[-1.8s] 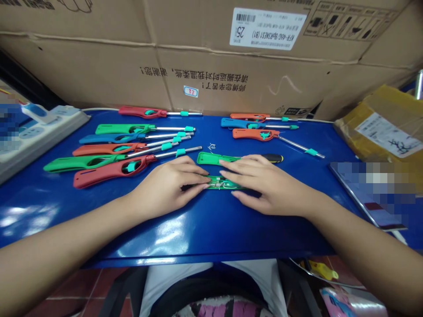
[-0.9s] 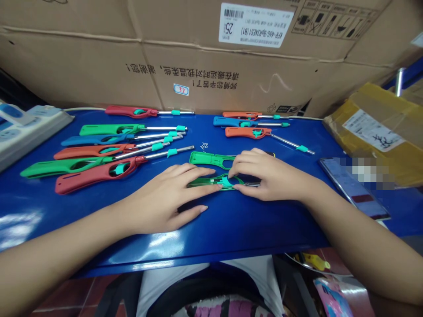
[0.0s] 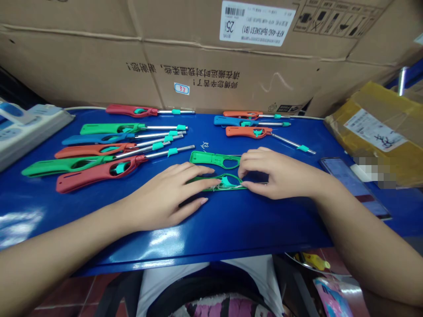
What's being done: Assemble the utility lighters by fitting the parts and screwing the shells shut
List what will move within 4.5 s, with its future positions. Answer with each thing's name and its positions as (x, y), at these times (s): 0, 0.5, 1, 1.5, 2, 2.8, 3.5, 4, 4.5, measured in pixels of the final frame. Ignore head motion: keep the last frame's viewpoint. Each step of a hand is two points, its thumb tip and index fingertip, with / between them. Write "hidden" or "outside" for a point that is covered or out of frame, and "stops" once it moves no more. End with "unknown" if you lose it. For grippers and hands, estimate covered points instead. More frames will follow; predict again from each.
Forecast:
green lighter shell cover: (216, 159) (217, 159) (217, 159) (218, 178) (217, 182) (217, 185) (216, 178) (215, 179) (215, 186)
left hand: (204, 199)/(220, 185) (200, 190)/(208, 175) (195, 172)/(206, 153) (200, 188)/(208, 177) (202, 191)/(208, 181) (204, 197)/(208, 183) (203, 187)/(207, 177) (202, 188)/(207, 180) (209, 194)/(214, 186)
right hand: (246, 183)/(244, 184) (243, 168)/(238, 163) (241, 149)/(244, 154) (232, 186)/(226, 172) (232, 190)/(227, 177) (231, 194)/(230, 179) (231, 184)/(223, 179) (231, 185)/(226, 182) (220, 192)/(214, 187)

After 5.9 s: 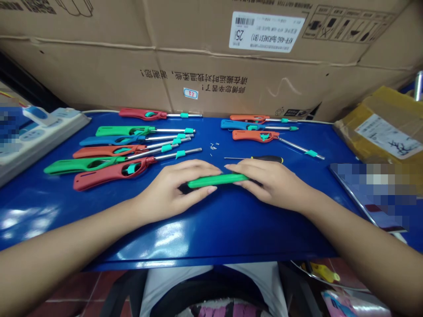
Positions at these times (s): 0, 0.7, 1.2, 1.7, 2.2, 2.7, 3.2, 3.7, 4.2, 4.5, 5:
green lighter body with metal nozzle: (221, 180) (224, 189) (225, 184) (212, 179) (211, 188) (194, 163) (208, 177) (208, 180) (208, 184) (209, 184) (210, 167)
green lighter shell cover: (219, 178) (222, 187) (223, 182) (210, 176) (210, 186) (192, 161) (207, 175) (207, 178) (207, 181) (207, 182) (209, 165)
left hand: (215, 191)/(225, 176) (218, 199)/(231, 186) (214, 194)/(229, 181) (203, 185)/(214, 174) (210, 195)/(217, 185) (190, 171)/(192, 167) (200, 183)/(207, 174) (202, 187)/(210, 180) (207, 190)/(201, 196) (206, 191)/(211, 186) (202, 171)/(205, 168)
right hand: (237, 182)/(225, 169) (231, 195)/(221, 183) (234, 189)/(224, 178) (238, 181)/(236, 179) (233, 191)/(230, 187) (259, 167)/(255, 161) (240, 179)/(235, 180) (239, 180)/(237, 180) (239, 183)/(237, 184) (237, 183)/(237, 186) (242, 169)/(244, 174)

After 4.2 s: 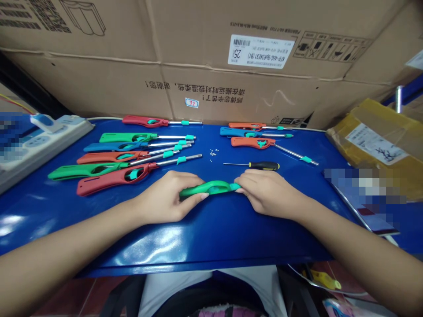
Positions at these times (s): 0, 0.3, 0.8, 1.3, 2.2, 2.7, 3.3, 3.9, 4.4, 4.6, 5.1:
green lighter body with metal nozzle: (209, 188) (209, 189) (211, 172) (217, 179) (242, 197) stops
green lighter shell cover: (208, 186) (208, 187) (209, 171) (215, 176) (239, 195) stops
black and yellow screwdriver: (259, 166) (259, 166) (259, 166) (260, 165) (257, 159) (252, 169) (251, 169) (265, 146) (245, 140) (248, 145) (254, 144)
small silver screw: hidden hidden hidden hidden hidden (210, 161) (210, 161) (208, 139) (187, 145) (196, 157) (204, 163)
left hand: (209, 194)/(202, 200) (207, 196)/(211, 191) (204, 176)/(206, 174) (201, 171)/(206, 179) (204, 204)/(205, 193) (211, 208)/(209, 195) (211, 208)/(211, 193) (216, 209)/(219, 192) (214, 186)/(215, 175) (211, 180)/(210, 171) (204, 172)/(205, 165)
right hand: (239, 188)/(237, 189) (236, 188)/(236, 191) (241, 175)/(243, 179) (259, 167)/(257, 165) (252, 160)/(247, 158) (247, 168)/(243, 167) (246, 169)/(243, 169) (255, 146)/(263, 144) (242, 130)/(248, 137) (251, 126)/(257, 141) (252, 129)/(262, 142)

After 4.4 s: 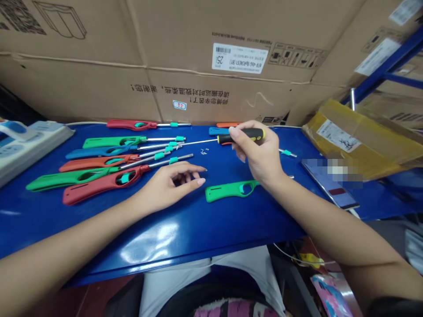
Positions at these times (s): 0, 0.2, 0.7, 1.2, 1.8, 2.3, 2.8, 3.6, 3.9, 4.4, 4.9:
black and yellow screwdriver: (231, 137) (235, 141) (240, 141) (238, 146) (235, 151) (236, 148) (240, 144) (233, 158) (230, 159) (224, 160) (230, 158)
small silver screw: (180, 144) (189, 155) (197, 161) (194, 167) (196, 177) (198, 174) (209, 187) (205, 193) (206, 192) (216, 195) (223, 196)
left hand: (207, 182)/(207, 173) (204, 176)/(202, 169) (197, 170)/(197, 163) (196, 170)/(196, 171) (199, 179)/(200, 179) (208, 194)/(209, 176) (209, 201)/(211, 180) (209, 203)/(212, 189) (211, 205)/(214, 188) (219, 204)/(216, 192) (221, 203)/(219, 191)
right hand: (228, 129)/(234, 135) (235, 125)/(242, 138) (237, 127)/(246, 139) (234, 133)/(244, 143) (225, 140)/(235, 147) (225, 135)/(232, 139) (230, 130)/(238, 133) (220, 153)/(225, 152) (215, 158)/(222, 155) (218, 165)/(210, 134) (229, 159)/(218, 138)

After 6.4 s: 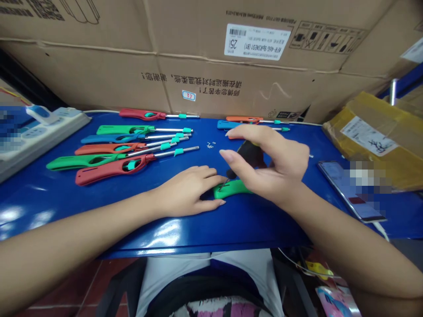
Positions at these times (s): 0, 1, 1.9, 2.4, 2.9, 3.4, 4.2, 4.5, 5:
black and yellow screwdriver: (243, 158) (235, 159) (232, 163) (226, 160) (235, 162) (227, 160) (226, 161) (231, 161) (232, 162)
right hand: (228, 153)/(222, 139) (233, 155)/(215, 137) (232, 161)/(213, 135) (234, 157)/(212, 128) (225, 159)/(218, 146) (236, 158)/(209, 136) (233, 162)/(208, 138) (218, 165)/(211, 142) (217, 165)/(216, 149)

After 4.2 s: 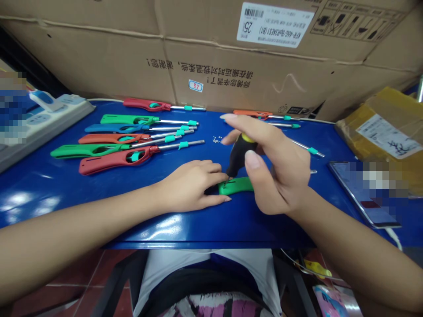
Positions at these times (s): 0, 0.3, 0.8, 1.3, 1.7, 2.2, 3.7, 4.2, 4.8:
green lighter body with metal nozzle: (245, 185) (240, 186) (240, 186) (241, 186) (242, 185) (240, 186) (236, 186) (240, 184) (261, 163)
green lighter shell cover: (243, 183) (238, 185) (238, 184) (239, 185) (240, 183) (238, 184) (234, 186) (238, 182) (258, 161)
black and yellow screwdriver: (239, 156) (244, 157) (245, 157) (242, 161) (240, 156) (236, 159) (235, 160) (246, 152) (282, 119)
left hand: (229, 199)/(229, 185) (231, 199)/(230, 184) (230, 199)/(226, 186) (230, 198)/(228, 184) (230, 198)/(228, 185) (227, 197)/(230, 183) (224, 193)/(222, 184) (225, 193)/(225, 181) (227, 189)/(217, 169)
right hand: (247, 157)/(220, 129) (229, 161)/(223, 134) (228, 160)/(228, 142) (233, 164)/(219, 143) (232, 156)/(224, 141) (232, 162)/(219, 142) (232, 172)/(220, 147) (224, 161)/(231, 136) (275, 91)/(300, 94)

